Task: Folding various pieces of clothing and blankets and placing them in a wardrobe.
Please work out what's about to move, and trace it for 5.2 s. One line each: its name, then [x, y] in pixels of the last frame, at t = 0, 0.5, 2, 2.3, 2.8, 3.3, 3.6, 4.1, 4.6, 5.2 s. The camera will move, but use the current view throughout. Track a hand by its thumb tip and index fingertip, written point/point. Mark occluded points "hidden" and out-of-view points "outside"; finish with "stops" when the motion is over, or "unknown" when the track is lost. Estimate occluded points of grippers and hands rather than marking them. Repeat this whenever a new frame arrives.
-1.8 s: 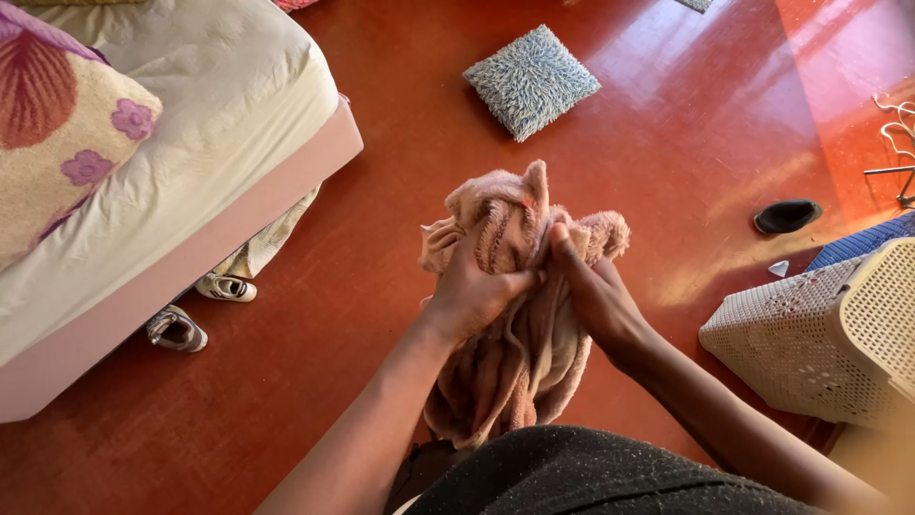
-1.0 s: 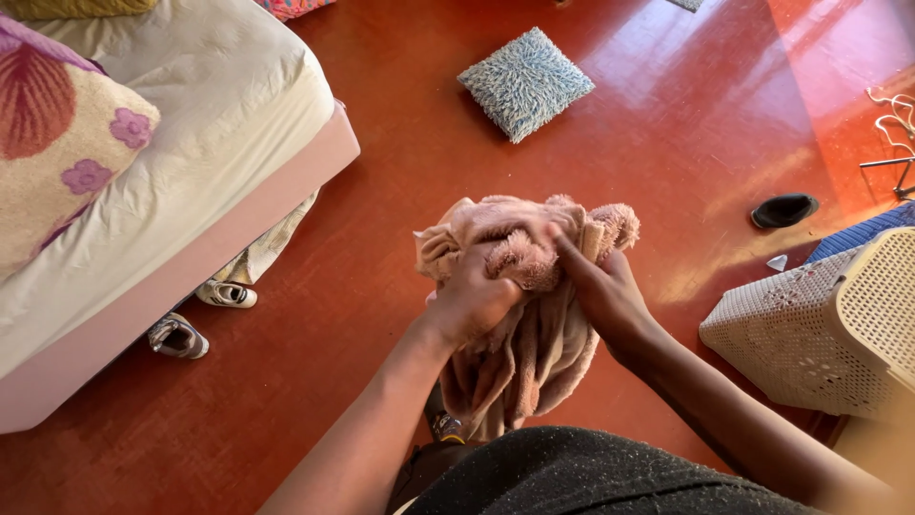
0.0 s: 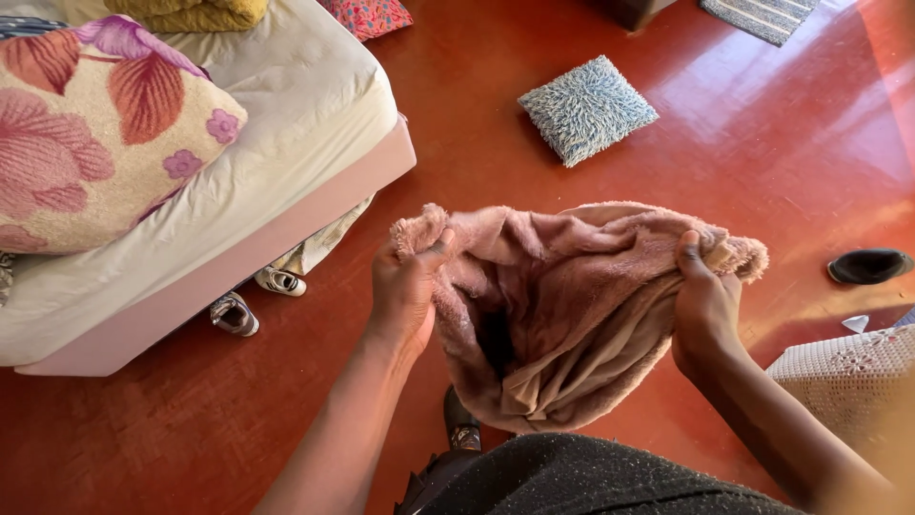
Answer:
dusty pink fluffy blanket: [565, 305] [576, 303] [572, 290] [573, 298] [603, 316] [595, 321] [580, 325] [586, 311] [664, 314] [631, 310]
left hand: [450, 236]/[444, 222] [566, 244]/[555, 216] [571, 326]/[569, 296] [522, 328]/[522, 269] [512, 310]/[520, 323] [610, 283]/[614, 277] [604, 293]/[615, 296] [541, 292]/[529, 306] [556, 327]/[560, 320] [508, 302]/[490, 299]
right hand: [700, 235]/[685, 260] [597, 243]/[578, 260] [623, 242]/[611, 248] [654, 246]/[636, 245] [706, 266]/[684, 264] [656, 275]/[633, 281] [599, 263]/[589, 278] [696, 310]/[674, 283] [806, 318]/[782, 274] [722, 311]/[717, 279]

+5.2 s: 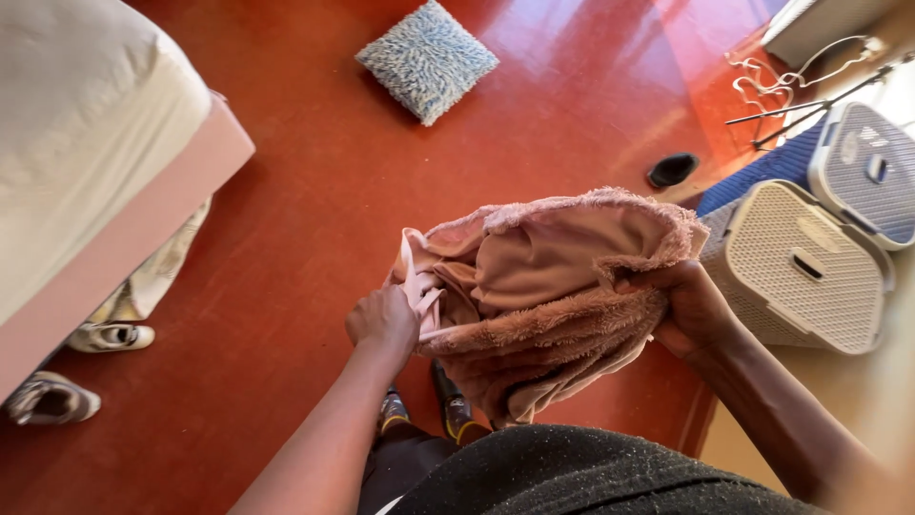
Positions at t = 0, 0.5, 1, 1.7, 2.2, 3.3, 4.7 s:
dusty pink fluffy blanket: [543, 293] [498, 299] [485, 301] [491, 315] [483, 349] [462, 332] [414, 356]
left hand: [420, 310]/[400, 312] [402, 285]/[383, 321] [343, 331]/[346, 329] [415, 317]/[413, 311] [505, 311]/[490, 294] [353, 358]/[367, 343] [388, 326]/[396, 296]
right hand: [627, 282]/[614, 250] [570, 279]/[553, 263] [542, 278]/[523, 257] [535, 287]/[512, 261] [485, 312]/[471, 285] [491, 268]/[478, 257] [432, 388]/[396, 260]

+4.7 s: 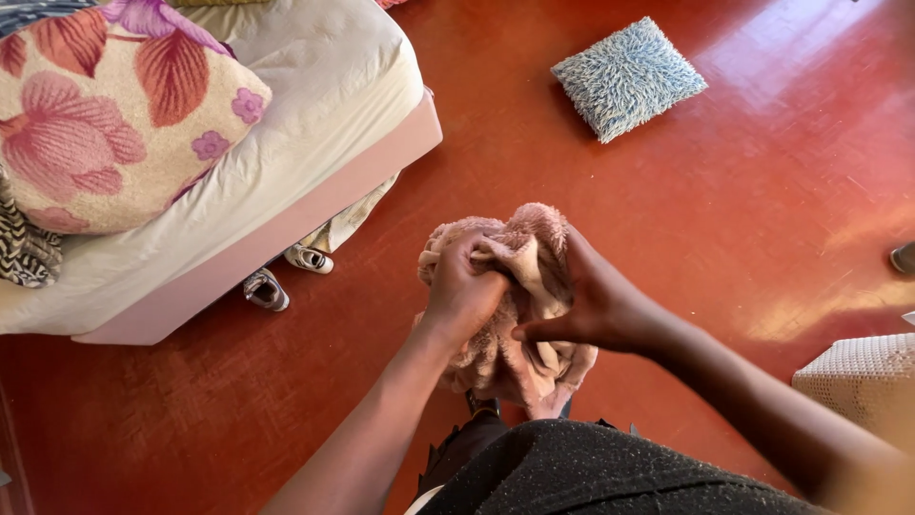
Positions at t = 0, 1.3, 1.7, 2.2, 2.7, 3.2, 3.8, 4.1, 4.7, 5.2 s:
dusty pink fluffy blanket: [515, 308] [540, 209] [542, 193] [563, 173] [493, 25] outside outside outside outside outside
left hand: [501, 279]/[515, 256] [510, 239]/[473, 220] [493, 186]/[451, 149] [533, 210]/[548, 183] [444, 69]/[428, 20] outside outside outside outside outside
right hand: [520, 335]/[524, 222] [579, 152]/[543, 158] [555, 251]/[566, 211] [592, 139]/[571, 141] outside outside outside outside outside outside

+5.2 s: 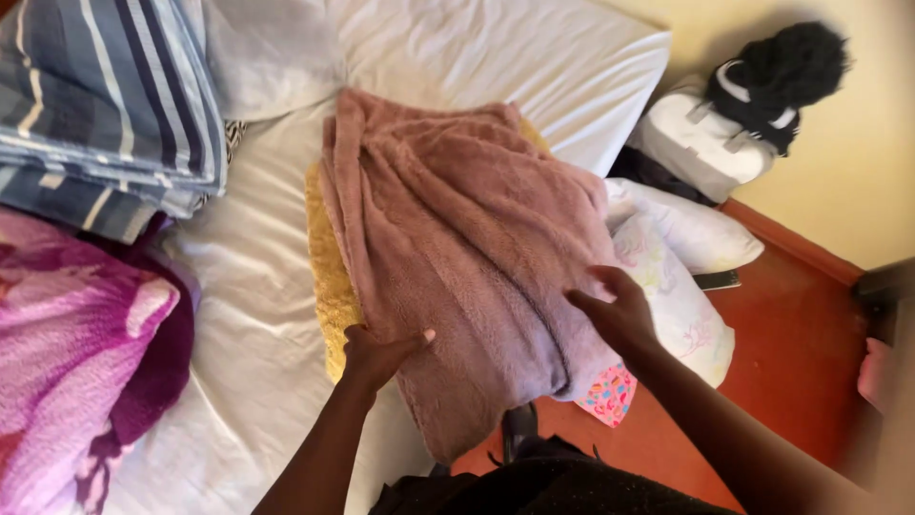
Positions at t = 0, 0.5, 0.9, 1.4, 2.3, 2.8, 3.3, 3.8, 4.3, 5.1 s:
dusty pink fluffy blanket: [465, 257] [474, 269] [462, 290] [429, 292] [418, 326] [443, 303] [451, 300] [476, 317] [470, 324] [448, 315]
left hand: [430, 333]/[368, 332] [422, 387]/[370, 389] [307, 398]/[196, 462] [388, 397]/[408, 390] [415, 396]/[422, 408] [487, 322]/[466, 339] [463, 321]/[417, 297] [461, 378]/[436, 347] [385, 405]/[409, 402] [355, 367]/[301, 361]
right hand: [568, 294]/[586, 273] [572, 317]/[575, 317] [496, 373]/[482, 367] [483, 321]/[460, 325] [529, 289]/[530, 305] [549, 219]/[566, 211] [508, 237]/[500, 270] [437, 236]/[417, 237] [445, 424]/[440, 422] [554, 249]/[546, 254]

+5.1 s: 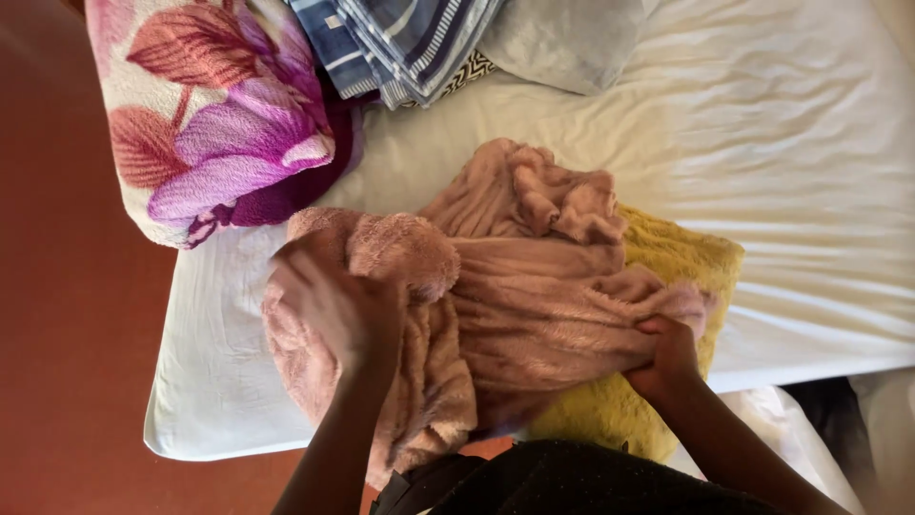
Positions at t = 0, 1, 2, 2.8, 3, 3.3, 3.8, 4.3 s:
dusty pink fluffy blanket: [479, 293] [463, 275] [459, 290] [443, 265] [449, 254] [447, 256] [465, 251] [451, 255]
left hand: [363, 272]/[320, 234] [431, 170]/[421, 163] [409, 215]/[395, 195] [386, 135]/[382, 131] [368, 111]/[370, 113] [407, 111]/[408, 113] [501, 132]/[497, 102] [490, 147]/[454, 115]
right hand: [642, 319]/[632, 315] [619, 277]/[646, 221] [520, 245]/[537, 187] [551, 257]/[542, 277] [567, 293]/[571, 308] [591, 292]/[624, 311] [642, 295]/[642, 311] [618, 236]/[612, 205]

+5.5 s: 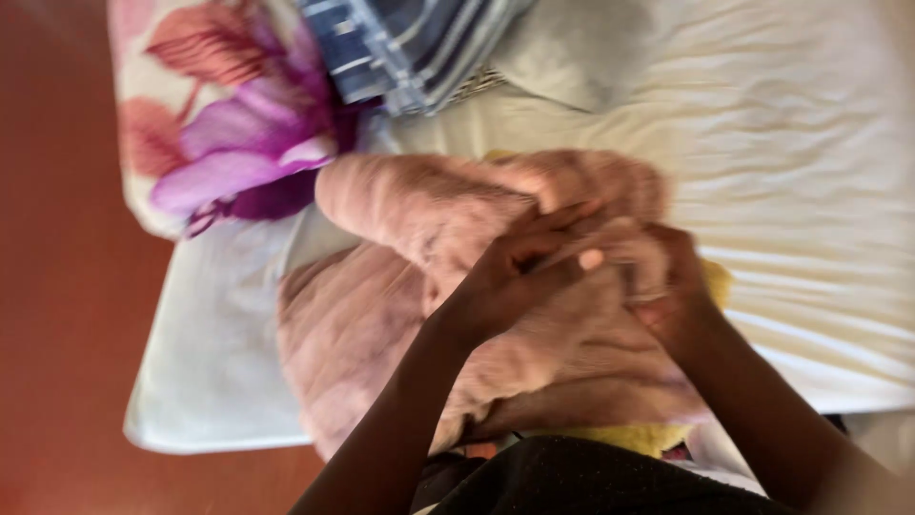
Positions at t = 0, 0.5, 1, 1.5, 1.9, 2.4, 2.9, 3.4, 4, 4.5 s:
dusty pink fluffy blanket: [479, 293] [487, 275] [504, 251] [537, 250] [560, 256] [583, 280] [590, 296] [608, 298] outside [608, 254]
left hand: [594, 269]/[597, 267] [519, 310]/[510, 311] [488, 337]/[511, 301] [517, 326]/[522, 307] [475, 233]/[462, 219] [509, 214]/[470, 186] [569, 224]/[530, 195] [568, 178]/[573, 210] outside [506, 209]/[491, 221]
right hand: [613, 274]/[597, 250] [671, 297]/[651, 324] [669, 253]/[670, 246] [669, 344]/[665, 348] [605, 309]/[587, 317] [683, 407]/[692, 404] [704, 404]/[678, 389] [768, 415]/[739, 386] outside [723, 362]/[707, 369]

